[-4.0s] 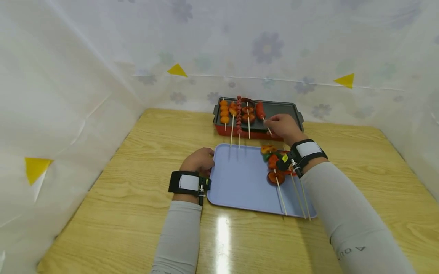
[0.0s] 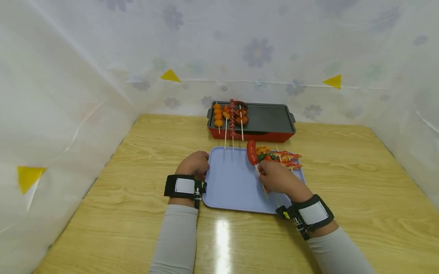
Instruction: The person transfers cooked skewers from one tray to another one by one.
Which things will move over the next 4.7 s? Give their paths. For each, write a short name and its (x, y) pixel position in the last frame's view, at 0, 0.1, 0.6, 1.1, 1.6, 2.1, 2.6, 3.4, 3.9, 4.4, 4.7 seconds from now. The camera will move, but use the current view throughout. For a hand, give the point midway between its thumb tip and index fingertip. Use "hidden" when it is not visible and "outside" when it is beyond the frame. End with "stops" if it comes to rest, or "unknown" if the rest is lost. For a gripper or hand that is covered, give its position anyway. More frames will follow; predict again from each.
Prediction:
right hand: (260, 175) (261, 176) (261, 182) (258, 181) (257, 179) (262, 153) (276, 143) (314, 152) (304, 178) stops

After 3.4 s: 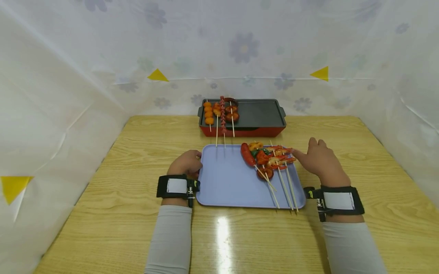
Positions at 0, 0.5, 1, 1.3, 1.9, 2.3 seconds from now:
left hand: (202, 162) (202, 162) (202, 162) (202, 162) (207, 124) (233, 126)
right hand: (304, 145) (296, 171) stops

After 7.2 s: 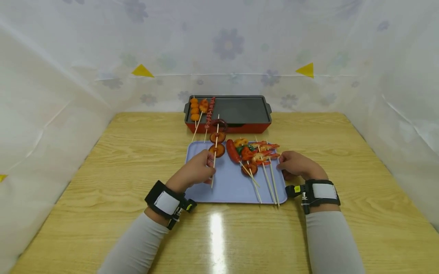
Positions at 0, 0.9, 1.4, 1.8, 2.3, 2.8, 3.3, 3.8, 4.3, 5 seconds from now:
brown mushroom skewer: (217, 137) (217, 151) (220, 155) (216, 155) stops
left hand: (216, 166) (215, 180) (217, 182) (214, 181) (218, 182) (221, 169) (222, 155) (213, 145) (211, 129) (213, 132)

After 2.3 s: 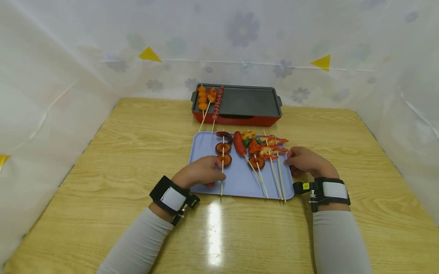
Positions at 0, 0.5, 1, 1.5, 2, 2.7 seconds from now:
left hand: (224, 175) (228, 162) (230, 149) (221, 137) (219, 121) (220, 124)

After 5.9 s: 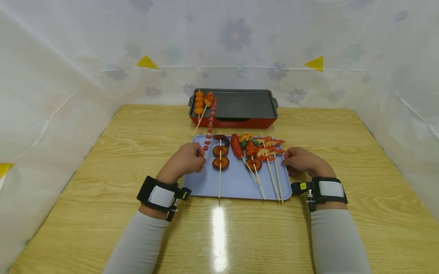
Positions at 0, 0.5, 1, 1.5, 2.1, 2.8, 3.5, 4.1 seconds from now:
thin skewer of small red meat pieces: (211, 126) (205, 138) (205, 151) (207, 156) (208, 160) stops
left hand: (205, 160) (200, 171) (198, 185) (200, 190) (207, 195) (208, 181) (210, 142) (200, 114)

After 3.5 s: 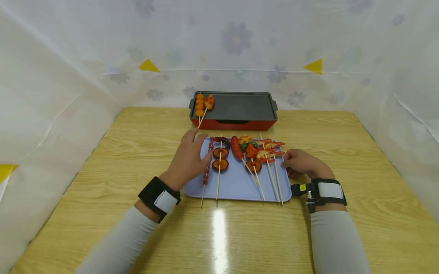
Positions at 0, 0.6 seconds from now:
left hand: (210, 144) (201, 116)

